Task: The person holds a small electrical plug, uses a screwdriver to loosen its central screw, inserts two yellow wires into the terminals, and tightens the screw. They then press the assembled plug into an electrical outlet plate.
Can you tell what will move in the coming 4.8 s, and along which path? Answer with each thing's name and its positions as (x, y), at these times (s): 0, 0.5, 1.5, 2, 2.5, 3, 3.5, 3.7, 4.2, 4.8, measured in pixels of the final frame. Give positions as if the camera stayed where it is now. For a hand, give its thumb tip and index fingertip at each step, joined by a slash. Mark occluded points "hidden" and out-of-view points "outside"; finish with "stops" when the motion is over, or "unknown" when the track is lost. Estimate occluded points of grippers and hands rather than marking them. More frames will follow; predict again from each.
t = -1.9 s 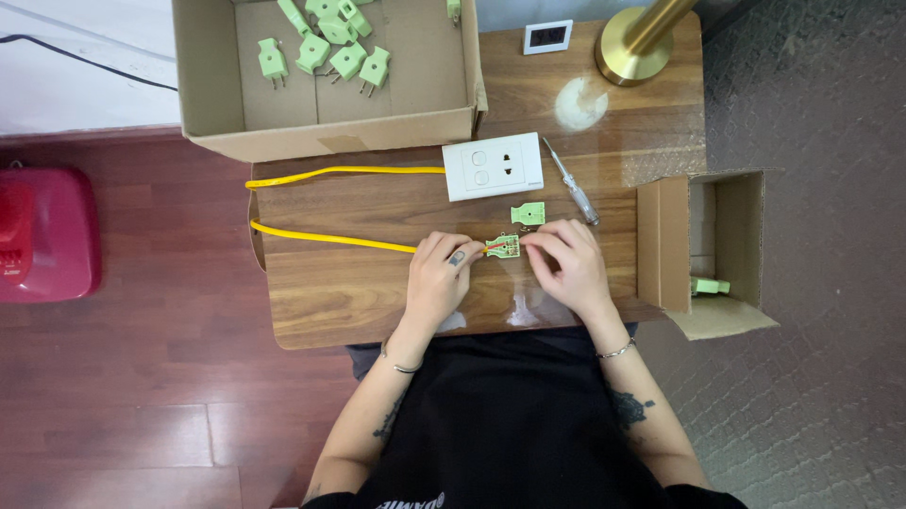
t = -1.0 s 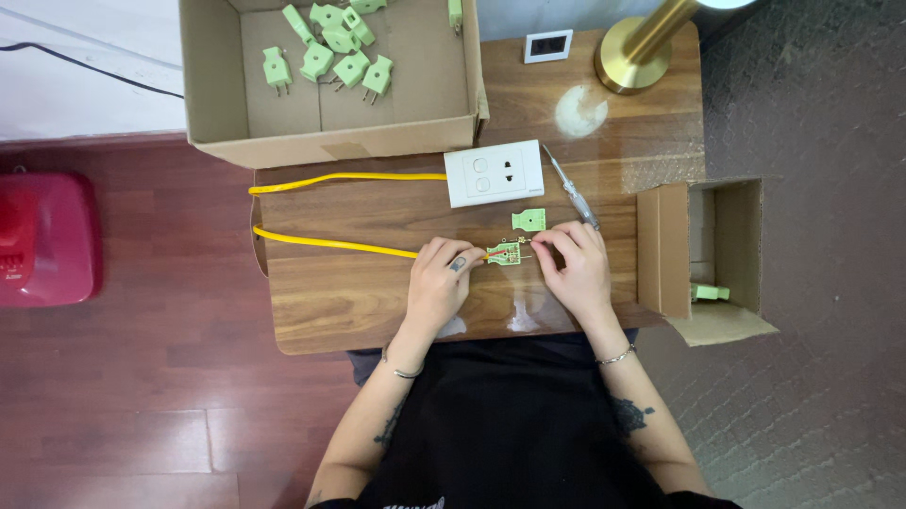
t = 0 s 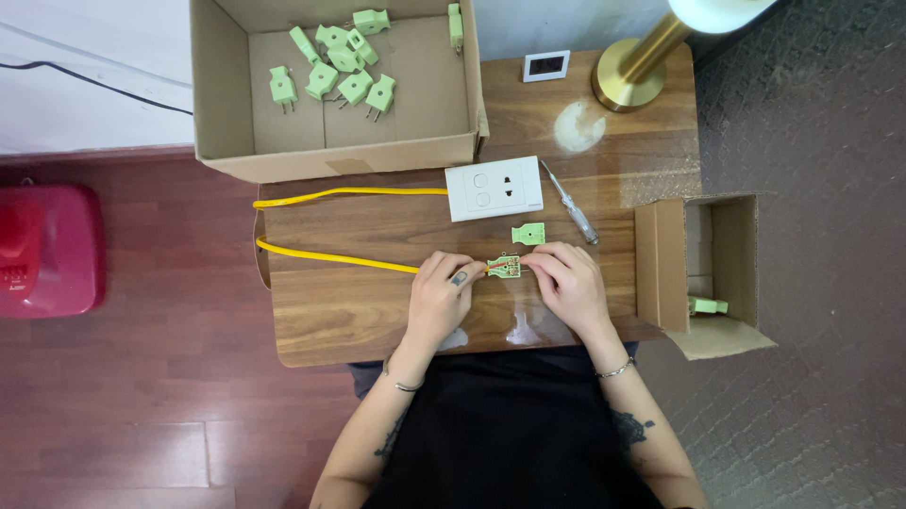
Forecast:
green plug cover: (528, 233) (528, 233) (528, 233) (528, 233) (528, 233) (526, 235) (539, 235) (539, 234) (535, 236) (508, 270)
right hand: (531, 261)/(524, 264) (524, 262)/(524, 262) (514, 267)/(517, 262) (514, 268)/(516, 258) (527, 260)/(523, 252) (535, 247)/(530, 234) (541, 244)/(543, 225) (540, 245)/(546, 225) (533, 247)/(546, 226) (509, 280)/(511, 257)

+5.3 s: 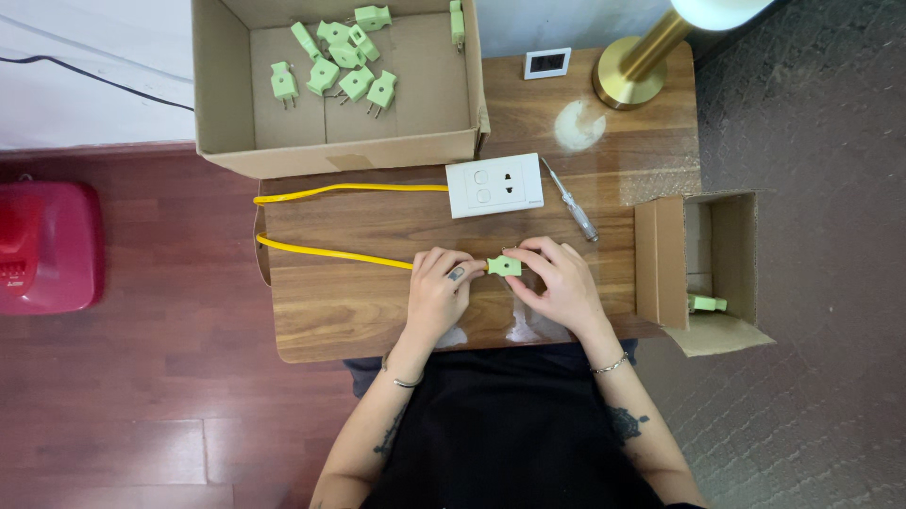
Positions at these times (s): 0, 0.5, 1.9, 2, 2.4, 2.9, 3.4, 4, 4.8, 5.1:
left hand: (478, 269)/(485, 269) (484, 271)/(485, 267) (498, 275)/(500, 276) (500, 276)/(501, 277) (500, 279)/(497, 281) (484, 262)/(492, 262) (481, 260)/(491, 259) (473, 263)/(478, 254) (472, 251)/(471, 250) (491, 273)/(492, 269)
right hand: (508, 277)/(506, 254) (508, 276)/(504, 256) (515, 275)/(516, 274) (513, 277)/(513, 270) (509, 276)/(507, 261) stops

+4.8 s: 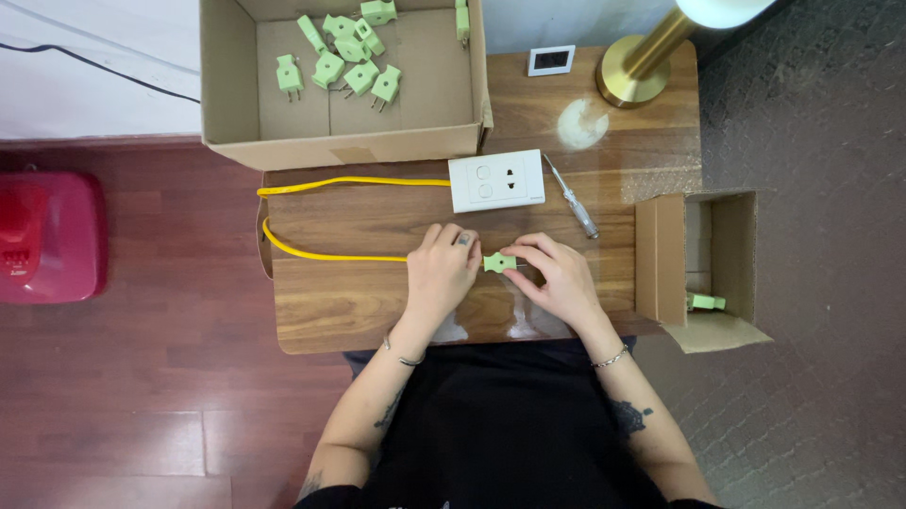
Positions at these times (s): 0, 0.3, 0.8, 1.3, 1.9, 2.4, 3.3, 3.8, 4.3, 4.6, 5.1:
green plug body with prongs: (500, 263) (507, 263) (510, 262) (507, 261) (506, 262) (510, 262) (510, 270) (505, 257) (498, 238) stops
green plug cover: (500, 263) (507, 261) (510, 262) (507, 260) (506, 261) (510, 262) (510, 270) (505, 257) (498, 238) stops
left hand: (473, 246)/(472, 244) (492, 268)/(493, 263) (498, 268)/(500, 262) (496, 274)/(500, 268) (489, 274)/(493, 271) (498, 273)/(494, 269) (497, 276)/(499, 273) (503, 272)/(502, 255) (494, 254)/(492, 243) stops
right hand: (505, 269)/(505, 253) (507, 270)/(505, 254) (508, 269)/(507, 254) (508, 269)/(507, 255) (506, 269)/(506, 253) (507, 268)/(506, 252) (510, 281)/(510, 259) (537, 257)/(524, 229) (521, 246)/(514, 241) (520, 243)/(518, 245) (509, 248)/(512, 250)

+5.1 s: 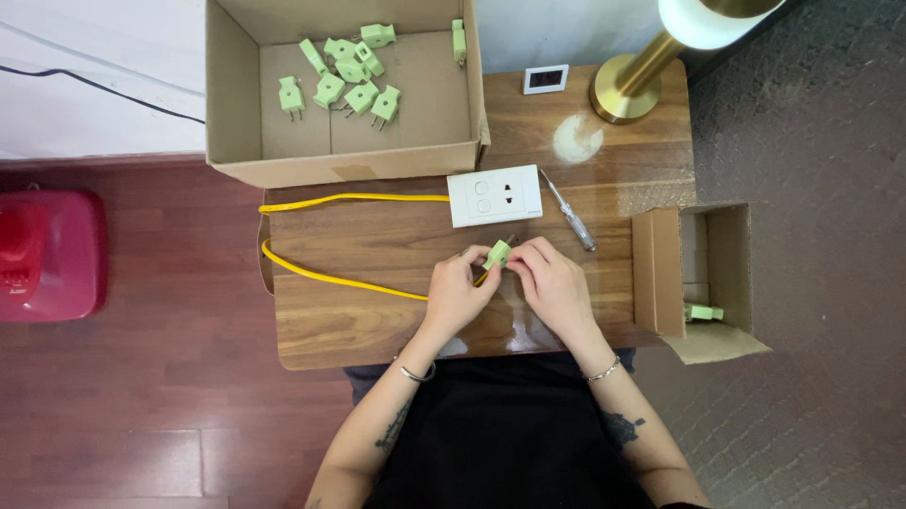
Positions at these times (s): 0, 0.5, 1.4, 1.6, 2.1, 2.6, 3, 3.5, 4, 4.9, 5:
clear-handled screwdriver: (569, 213) (569, 213) (576, 216) (587, 243) (545, 286) (540, 283) stops
right hand: (508, 263)/(511, 264) (503, 258)/(507, 259) (579, 232)/(588, 233) (591, 252)/(595, 249) (553, 293)/(553, 288) (548, 296)/(549, 287) (551, 285)/(552, 270) (551, 288)/(551, 270) (546, 291)/(553, 267) stops

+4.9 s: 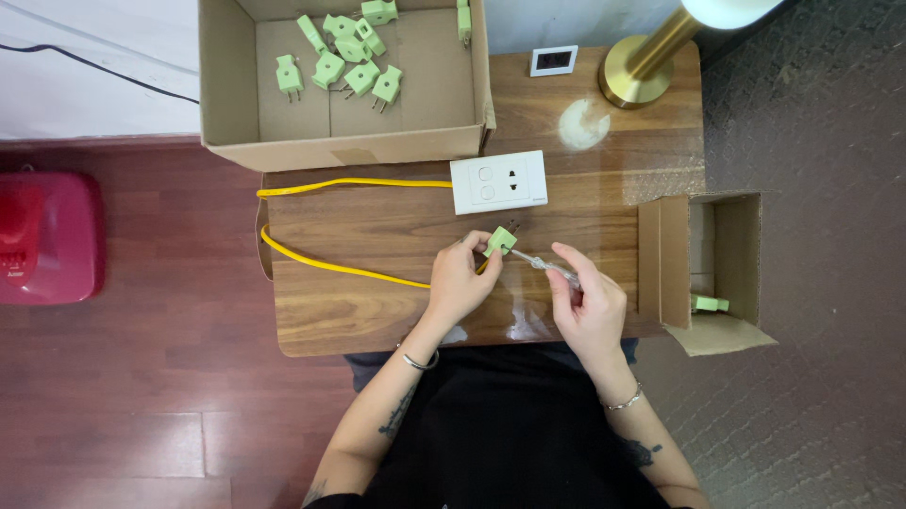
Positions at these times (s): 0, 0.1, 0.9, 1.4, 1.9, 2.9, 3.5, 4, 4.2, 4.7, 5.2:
right hand: (554, 272)/(555, 251) (551, 275)/(554, 251) (551, 282)/(553, 268) (543, 279)/(548, 260) (543, 274)/(565, 283) (545, 266)/(569, 279) (553, 276)/(555, 268) (551, 280)/(552, 272) (550, 278)/(551, 270) (545, 282)/(544, 274) (549, 280)/(551, 270)

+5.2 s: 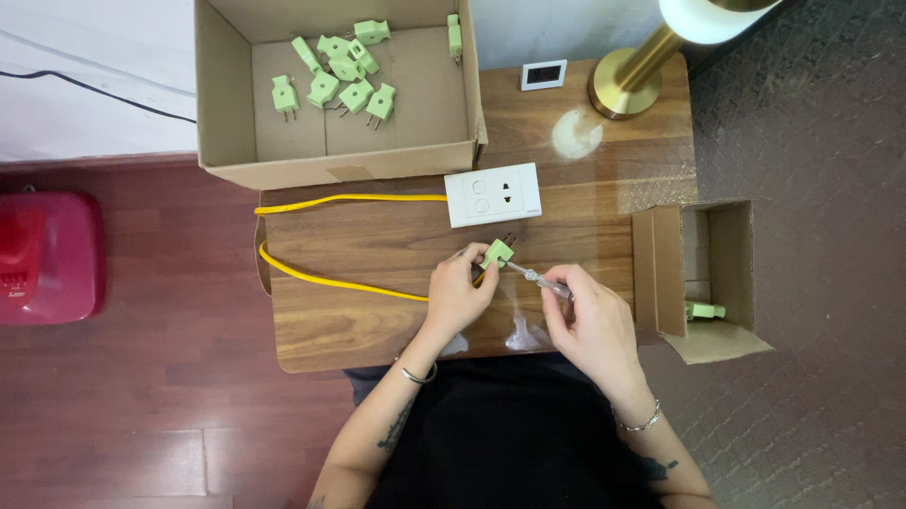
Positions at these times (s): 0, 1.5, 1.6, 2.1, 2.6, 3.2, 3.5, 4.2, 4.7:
green plug body with prongs: (498, 254) (498, 255) (499, 254) (498, 254) (509, 226) (526, 184) (518, 185) (512, 190) (511, 188)
green plug cover: (498, 254) (498, 255) (499, 254) (498, 254) (509, 226) (526, 184) (518, 185) (512, 190) (511, 188)
clear-handled screwdriver: (539, 280) (589, 230) (590, 225) (579, 220) stops
yellow cable: (311, 277) (310, 279) (311, 278) (309, 278) (312, 272) (317, 226) stops
left hand: (495, 270)/(493, 257) (495, 269)/(493, 255) (495, 270)/(493, 256) (495, 270)/(492, 255) (498, 277)/(497, 235) (487, 256)/(488, 237) (486, 227)/(465, 193) (490, 225)/(477, 188) (491, 222)/(478, 189)
right hand: (544, 293)/(546, 282) (589, 244)/(602, 252) (587, 238)/(601, 247) (578, 239)/(588, 236) (504, 267)/(494, 260) (512, 192)/(517, 178) (506, 194)/(507, 181) (497, 199)/(506, 179) (499, 199)/(506, 178)

